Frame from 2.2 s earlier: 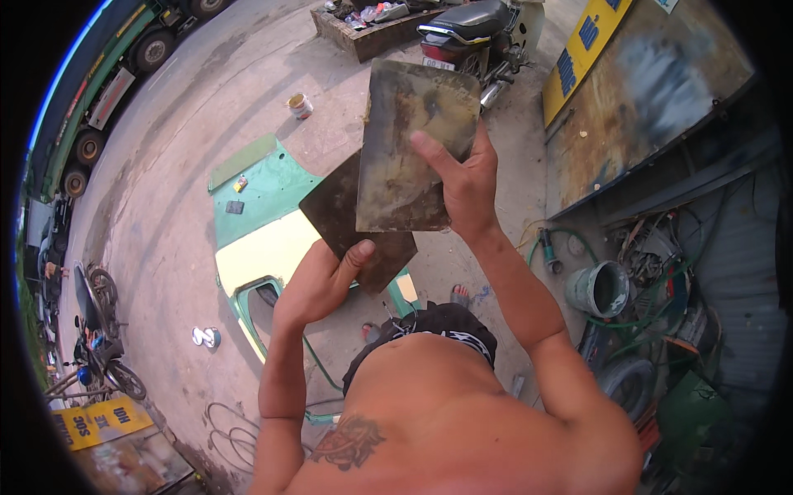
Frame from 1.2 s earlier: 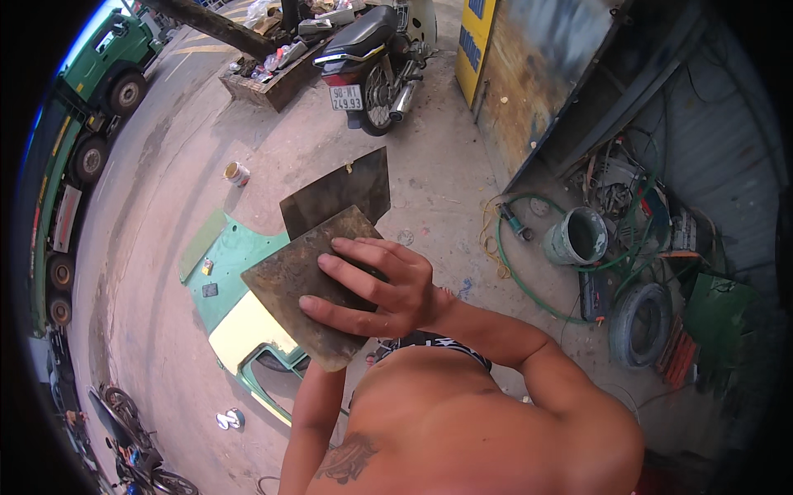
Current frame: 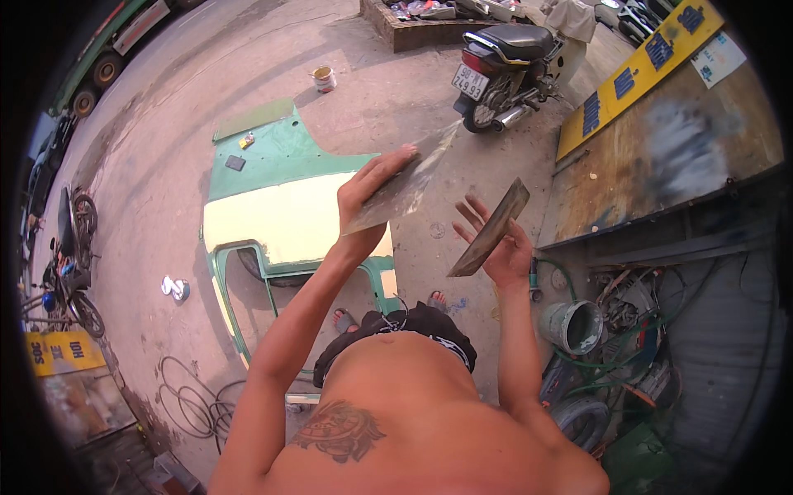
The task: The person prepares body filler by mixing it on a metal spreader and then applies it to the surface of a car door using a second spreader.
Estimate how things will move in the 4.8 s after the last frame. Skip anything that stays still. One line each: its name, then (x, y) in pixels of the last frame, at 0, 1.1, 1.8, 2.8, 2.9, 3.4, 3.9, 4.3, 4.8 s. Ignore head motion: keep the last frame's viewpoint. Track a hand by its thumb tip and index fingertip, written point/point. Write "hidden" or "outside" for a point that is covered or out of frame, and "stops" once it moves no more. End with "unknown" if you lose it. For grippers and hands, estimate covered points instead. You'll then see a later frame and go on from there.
yellow-stained metal spreader: (489, 229) (484, 284) (327, 292) (423, 233) (397, 222) (507, 224) (329, 377) (335, 427) (287, 459)
dark grey metal spreader: (404, 179) (470, 295) (371, 259) (483, 187) (476, 255) (524, 218) (474, 218) (451, 218) (246, 306)
left hand: (414, 188)/(420, 160) (269, 318)/(276, 313) (333, 313)/(330, 316) (380, 224)/(380, 211) (368, 215)/(372, 204) (508, 241)/(508, 205) (338, 380)/(335, 380) (327, 429)/(332, 429) (287, 466)/(292, 461)
right hand: (521, 215)/(496, 198) (487, 277)/(493, 285) (384, 259)/(384, 262) (519, 197)/(510, 156) (500, 214)/(485, 188) (527, 232)/(531, 211) (520, 338)/(524, 335) (432, 210)/(438, 199) (223, 308)/(221, 295)

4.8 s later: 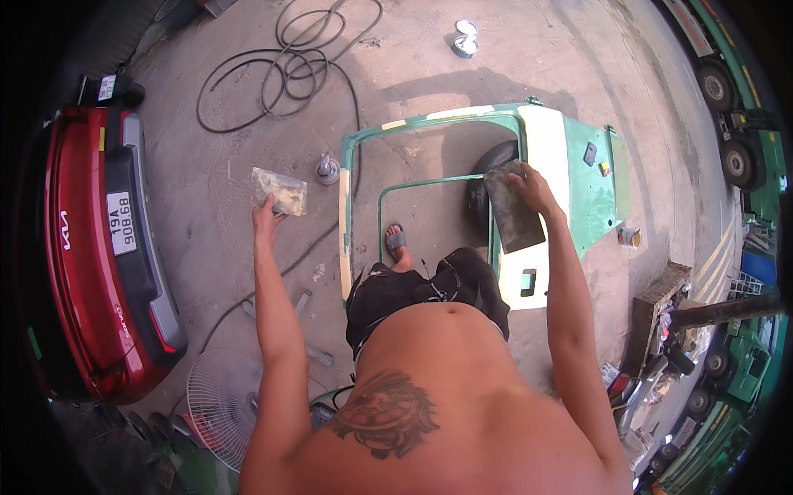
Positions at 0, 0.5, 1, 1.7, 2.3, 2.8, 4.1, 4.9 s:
yellow-stained metal spreader: (280, 192) (300, 303) (304, 156) (559, 104) (659, 263) (619, 413) (626, 466) (624, 469)
dark grey metal spreader: (513, 207) (527, 307) (523, 256) (646, 346) (640, 348) (648, 448) outside outside
left hand: (273, 194)/(276, 195) (292, 296)/(291, 296) (304, 151)/(299, 153) (555, 85)/(552, 96) (671, 254)/(666, 265) (635, 407)/(637, 396) (634, 476)/(624, 471) (633, 476)/(623, 472)
right hand: (516, 178)/(524, 172) (532, 287)/(535, 290) (537, 246)/(532, 255) (651, 356)/(654, 353) (649, 358)/(653, 359) (634, 452)/(651, 448) outside/(604, 471) (584, 461)/(603, 458)

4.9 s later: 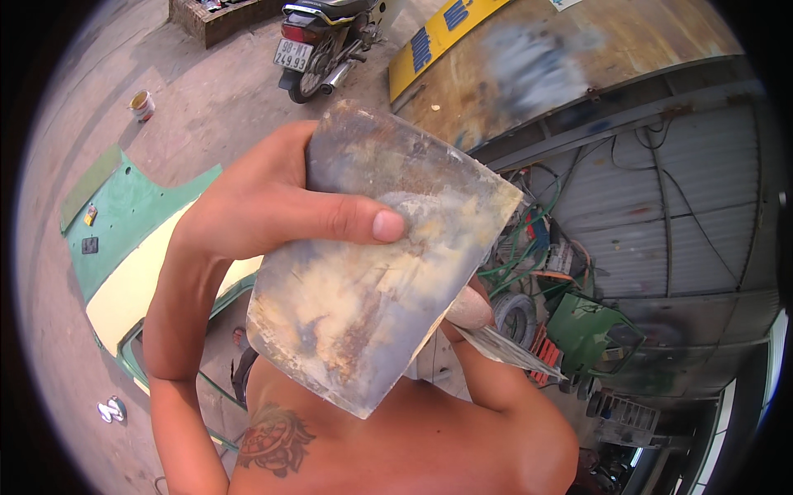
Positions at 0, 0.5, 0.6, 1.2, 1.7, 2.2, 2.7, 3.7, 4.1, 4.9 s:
yellow-stained metal spreader: (378, 254) (364, 258) (369, 262) (390, 259) (351, 275) (343, 283) (346, 272) (367, 238) (302, 164) (335, 223)
dark grey metal spreader: (506, 349) (504, 324) (504, 316) (516, 319) (465, 346) (463, 343) (486, 317) (467, 306) (377, 268) (368, 272)
left hand: (403, 232)/(399, 169) (398, 240)/(393, 173) (403, 242)/(396, 173) (425, 226)/(410, 171) (381, 245)/(381, 193) (369, 279)/(371, 215) (372, 234)/(375, 192) (375, 179)/(374, 167) (277, 162)/(290, 161) (327, 238)/(336, 210)
right hand: (384, 288)/(368, 236) (381, 303)/(364, 250) (379, 304)/(360, 252) (388, 301)/(365, 242) (391, 321)/(354, 257) (412, 285)/(362, 225) (424, 219)/(358, 175) (454, 188)/(353, 164) (395, 229)/(370, 239) (365, 266)/(371, 265)

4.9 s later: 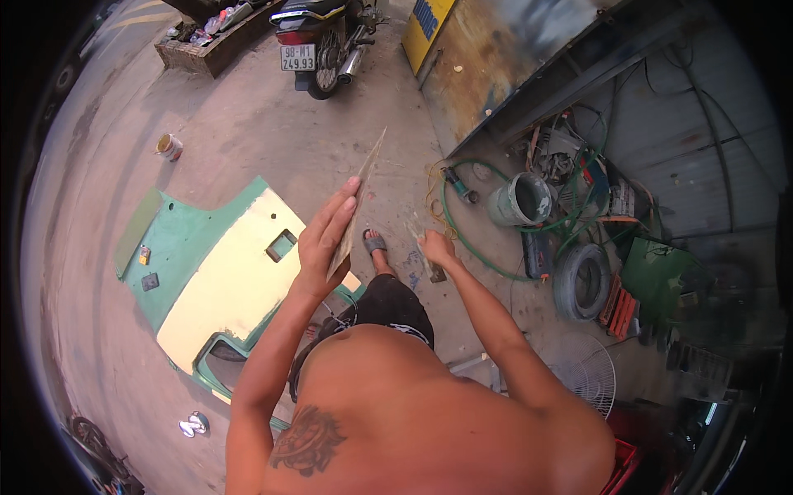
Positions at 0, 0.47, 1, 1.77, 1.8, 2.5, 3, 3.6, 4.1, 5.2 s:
yellow-stained metal spreader: (357, 204) (320, 225) (278, 211) (235, 228) (224, 223) (133, 77) (110, 78) (155, 157) (168, 162) (162, 168)
dark grey metal spreader: (425, 247) (439, 328) (480, 148) (395, 116) (375, 109) (167, 45) (212, 66) (170, 145) (174, 129) (175, 137)
left hand: (354, 222)/(352, 191) (306, 240)/(310, 231) (277, 209)/(268, 210) (227, 230)/(229, 237) (218, 221)/(221, 227) (129, 78)/(131, 82) (117, 72)/(113, 74) (151, 158)/(156, 163) (168, 161)/(171, 166) (153, 170)/(162, 174)
right hand: (420, 242)/(427, 239) (443, 311)/(438, 314) (489, 140)/(483, 143) (377, 114)/(383, 108) (363, 101)/(368, 96) (175, 44)/(171, 45) (204, 67)/(207, 67) (161, 152)/(163, 141) (164, 136)/(166, 137) (167, 143)/(170, 141)

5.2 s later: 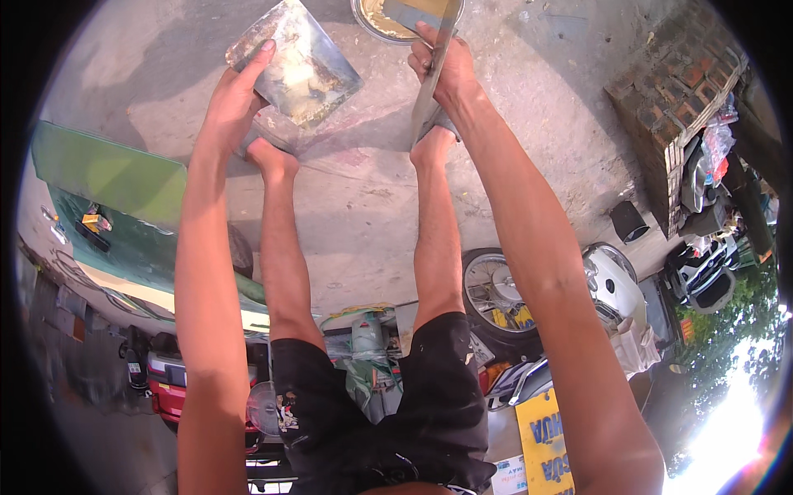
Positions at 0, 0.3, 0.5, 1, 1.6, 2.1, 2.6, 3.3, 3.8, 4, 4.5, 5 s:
yellow-stained metal spreader: (295, 64) (332, 52) (379, 41) (388, 34) (355, 3) (313, 32) (391, 39) (352, 26) hidden hidden hidden hidden
dark grey metal spreader: (434, 74) (509, 136) (557, 204) (501, 188) (453, 78) (496, 79) (457, 222) (520, 121) (565, 289) (567, 315) hidden hidden
long narrow metal scooping blade: (411, 15) (456, 42) (512, 68) (459, 87) (433, 9) (443, 18) (482, 111) (455, 37) (498, 38) (498, 38) (498, 38) hidden
left hand: (270, 44)/(282, 52) (299, 12)/(308, 26) outside outside outside outside outside outside unknown
right hand: (422, 20)/(430, 34) (481, 75)/(468, 79) (540, 122)/(526, 116) (515, 154)/(484, 117) (447, 15)/(447, 5) (464, 30)/(467, 41) (484, 155)/(485, 110) (503, 66)/(485, 29) (580, 265)/(574, 268) (577, 306)/(571, 302) unknown

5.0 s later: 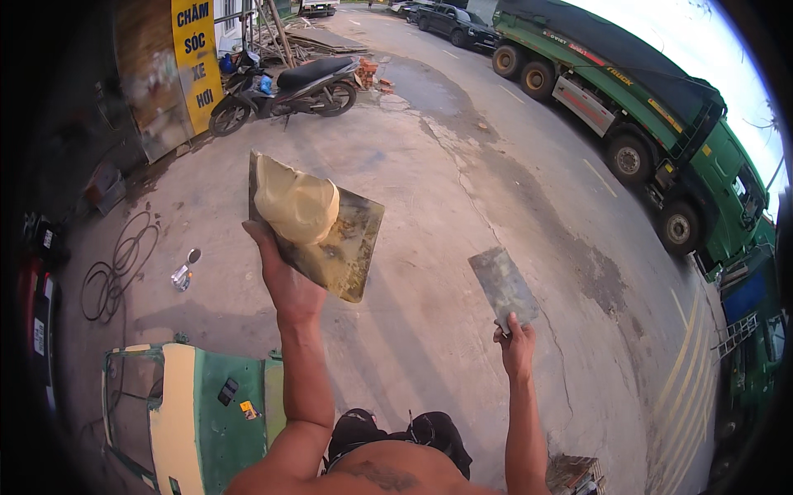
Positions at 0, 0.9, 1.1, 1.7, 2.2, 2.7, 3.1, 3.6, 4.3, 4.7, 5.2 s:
yellow-stained metal spreader: (315, 226) (238, 195) (190, 217) (125, 219) (142, 284) (174, 295) (175, 283) (158, 258) (254, 196) (309, 186) (362, 250)
dark grey metal spreader: (503, 288) (277, 213) (228, 229) (159, 218) (162, 258) (175, 273) (174, 263) (162, 235) (237, 189) (280, 189) (328, 249)
white hardener tube: (181, 276) (181, 276) (181, 276) (181, 276) (181, 276) (180, 273) (183, 281) (139, 238) (234, 198) (284, 193) (331, 254)
left hand: (240, 231)/(269, 187) (219, 197)/(220, 201) (173, 220)/(171, 230) (118, 213)/(117, 229) (134, 283)/(138, 297) (168, 302)/(177, 305) (169, 287)/(179, 288) (156, 256)/(164, 263) (260, 183)/(259, 204) (311, 172)/(313, 191) (369, 233)/(369, 254)
right hand: (513, 315)/(504, 317) (341, 216)/(342, 216) (401, 235)/(407, 233) (289, 182)/(298, 180) (194, 212)/(196, 211) (191, 267)/(187, 269) (189, 280)/(188, 278) (140, 246)/(145, 249) (235, 197)/(231, 206) (285, 193)/(283, 203) (333, 256)/(333, 266)

